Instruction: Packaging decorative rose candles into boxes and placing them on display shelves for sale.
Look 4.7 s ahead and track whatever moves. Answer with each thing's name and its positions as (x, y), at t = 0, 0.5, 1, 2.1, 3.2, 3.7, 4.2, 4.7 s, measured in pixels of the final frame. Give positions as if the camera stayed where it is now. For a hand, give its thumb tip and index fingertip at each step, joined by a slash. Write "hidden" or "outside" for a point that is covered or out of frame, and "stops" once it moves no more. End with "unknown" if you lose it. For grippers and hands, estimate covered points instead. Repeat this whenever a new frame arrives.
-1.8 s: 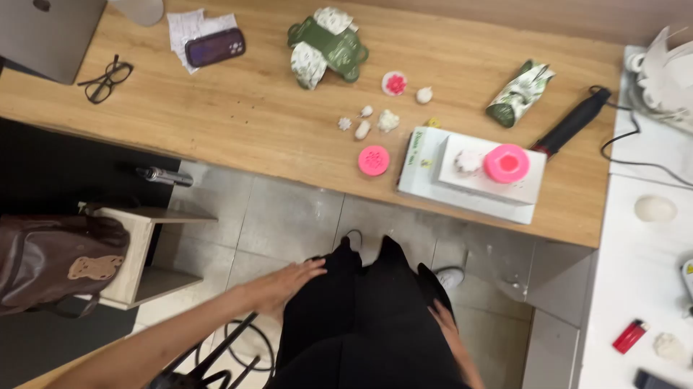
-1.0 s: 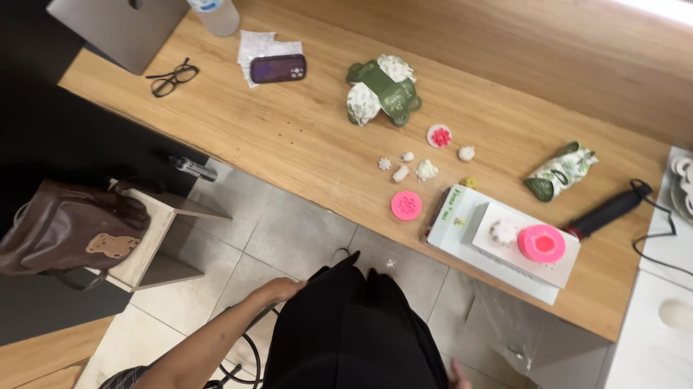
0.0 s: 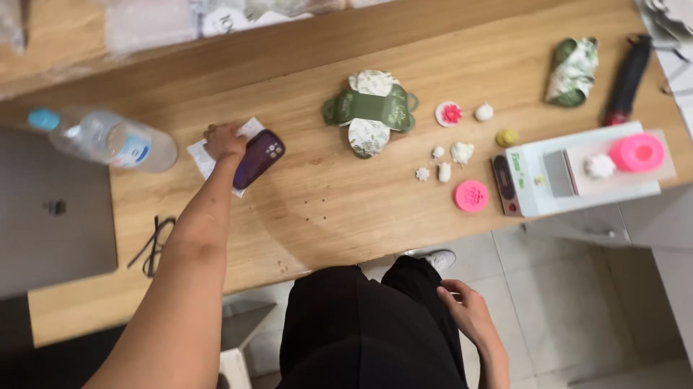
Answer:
small clear plastic bag with printed paper: (230, 140) (352, 192) (403, 221) (391, 220) (405, 222) (406, 214) (382, 215) (381, 197)
pink rose candle on white base: (449, 113) (449, 113) (449, 113) (449, 113) (449, 113) (449, 113) (443, 129) (443, 151)
left hand: (242, 141)/(236, 131) (338, 191)/(328, 174) (387, 219)/(396, 210) (382, 219)/(391, 208) (380, 228)/(393, 216) (373, 219)/(394, 187) (369, 205)/(372, 192) (367, 190)/(366, 164)
right hand: (439, 292)/(441, 287) (405, 226)/(411, 205) (422, 227)/(427, 212) (443, 213)/(436, 214) (429, 241)/(430, 222) (434, 257)/(421, 244) (432, 146)/(458, 106) (430, 167)/(462, 128)

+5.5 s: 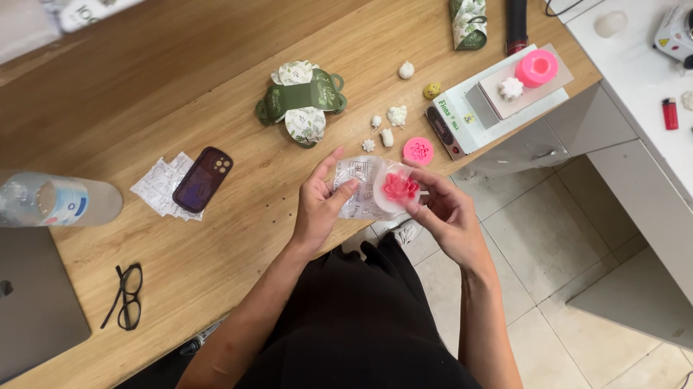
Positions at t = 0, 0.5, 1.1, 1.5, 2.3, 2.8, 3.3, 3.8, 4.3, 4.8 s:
small clear plastic bag with printed paper: (366, 186) (365, 183) (370, 190) (356, 174) (387, 187) (371, 210) (384, 193) (392, 188) (386, 178) (369, 179)
pink rose candle on white base: (397, 189) (396, 190) (354, 200) (347, 189) (382, 202) (360, 226) (371, 203) (386, 191) (377, 181) (358, 188)
left hand: (356, 182)/(344, 149) (359, 185)/(336, 142) (348, 184)/(366, 168) (332, 173)/(357, 153) (367, 179)/(369, 159) (367, 186)/(362, 183) (361, 183)/(372, 175) (365, 195)/(367, 170) (373, 196)/(380, 188) (359, 207)/(346, 168)
right hand: (406, 208)/(408, 171) (418, 196)/(417, 175) (443, 167)/(377, 169) (391, 188)/(392, 172) (420, 191)/(427, 163) (395, 208)/(396, 187) (402, 192)/(399, 179) (406, 194)/(405, 189) (409, 191)/(400, 192) (395, 183)/(404, 162)

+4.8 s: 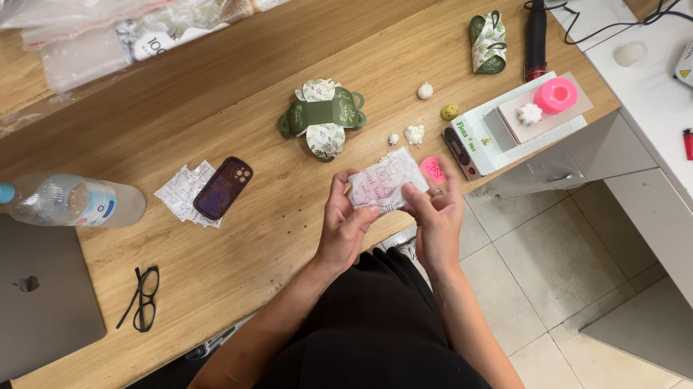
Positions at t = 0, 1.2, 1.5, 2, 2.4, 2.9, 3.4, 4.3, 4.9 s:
small clear plastic bag with printed paper: (386, 182) (375, 217) (391, 205) (409, 193) (425, 192) (425, 183) (330, 175) (323, 190) (337, 192)
pink rose candle on white base: (376, 189) (375, 218) (395, 207) (407, 194) (422, 192) (423, 182) (326, 176) (324, 190) (338, 192)
green and white leaf-print folding gift box: (322, 113) (322, 113) (322, 113) (322, 113) (303, 105) (241, 68) (243, 177) (198, 183) (241, 193)
left hand: (375, 209)/(363, 170) (372, 197)/(378, 189) (388, 219)/(387, 197) (333, 162)/(313, 135) (318, 151)/(306, 114) (265, 105)/(256, 83) (282, 180)/(316, 172) (291, 171)/(330, 171) (334, 205)/(314, 164)
right hand: (412, 187)/(422, 166) (385, 241)/(379, 193) (410, 197)/(391, 195) (411, 207)/(406, 209) (424, 205)/(420, 205) (421, 195)/(416, 195) (324, 189)/(335, 176) (331, 202)/(350, 157) (359, 193)/(369, 164)

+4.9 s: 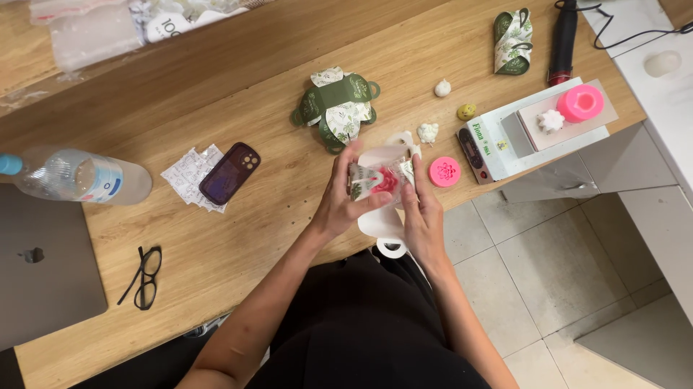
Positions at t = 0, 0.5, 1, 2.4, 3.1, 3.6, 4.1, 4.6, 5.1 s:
pink rose candle on white base: (384, 180) (383, 188) (385, 199) (390, 194) (393, 195) (395, 196) (391, 193) (374, 167) hidden
green and white leaf-print folding gift box: (382, 188) (393, 189) (405, 189) (424, 185) (448, 189) (460, 189) (477, 189) hidden hidden
left hand: (384, 195)/(359, 149) (373, 186)/(382, 161) (378, 191)/(389, 167) (385, 190)/(387, 156) (401, 192)/(395, 170) (392, 180)/(399, 172) (396, 168)/(394, 164) (364, 137)/(360, 140) (372, 147)/(369, 147)
right hand: (407, 184)/(418, 155) (408, 179)/(415, 150) (411, 177)/(413, 151) (398, 185)/(402, 167) (404, 185)/(404, 170) (413, 181)/(411, 172) (409, 179)/(409, 163) (432, 202)/(432, 173) (402, 177)/(405, 185)

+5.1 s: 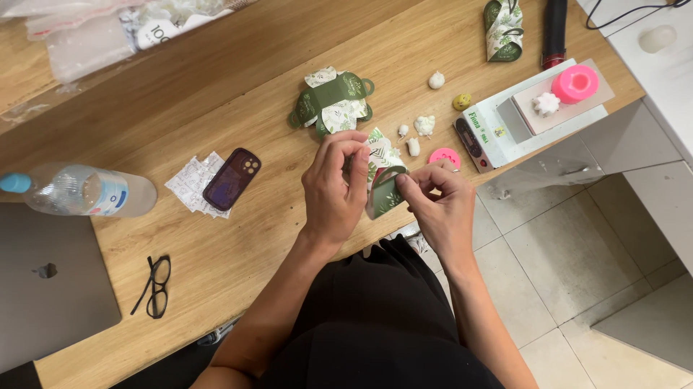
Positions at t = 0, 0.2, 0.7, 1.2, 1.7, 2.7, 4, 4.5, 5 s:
green and white leaf-print folding gift box: (382, 173) (386, 168) (404, 157) (400, 159) (396, 161) (386, 177) (393, 172) (394, 179) (393, 178)
left hand: (363, 149)/(361, 150) (369, 150)/(366, 150) (391, 161)/(385, 158) (386, 160)/(381, 158) (369, 167)/(364, 167) (371, 154)/(382, 142) (386, 156)/(385, 143) (374, 142)/(380, 149) (374, 155)/(373, 155)
right hand: (399, 176)/(403, 184) (397, 175)/(405, 179) (413, 157)/(415, 154) (410, 154)/(407, 152) (413, 155)/(411, 158) (412, 163)/(402, 148) (382, 180)/(417, 145) (389, 186)/(409, 157) (383, 193)/(408, 159)

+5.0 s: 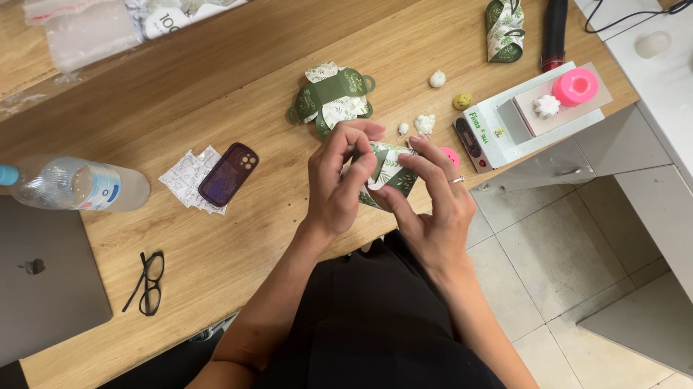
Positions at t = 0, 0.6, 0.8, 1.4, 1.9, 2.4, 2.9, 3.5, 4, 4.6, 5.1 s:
small clear plastic bag with printed paper: hidden hidden hidden hidden hidden hidden (371, 183) (338, 169) (392, 133) (393, 111) hidden
pink rose candle on white base: hidden hidden hidden hidden hidden hidden (371, 181) (337, 168) (384, 124) (385, 108) (374, 87)
green and white leaf-print folding gift box: (387, 174) (378, 172) (388, 170) (389, 187) (385, 197) (391, 213) (379, 192) (348, 180) (385, 142) (386, 121) (372, 107)
left hand: (369, 151)/(367, 151) (350, 133)/(360, 143) (365, 138)/(371, 147) (376, 150)/(374, 167) (357, 128)/(378, 149) (371, 202)/(369, 193) (349, 170)/(349, 168) (313, 141)/(321, 145) (378, 136)/(363, 127) (388, 118)/(367, 106) (378, 98)/(357, 87)
right hand: (376, 188)/(403, 156) (382, 197)/(392, 170) (384, 195)/(398, 168) (381, 195)/(397, 174) (378, 227)/(391, 181) (407, 209)/(414, 187) (420, 189)/(406, 160) (379, 182)/(384, 130) (448, 129)/(446, 103) (402, 142)/(419, 102) (397, 121)/(401, 109)

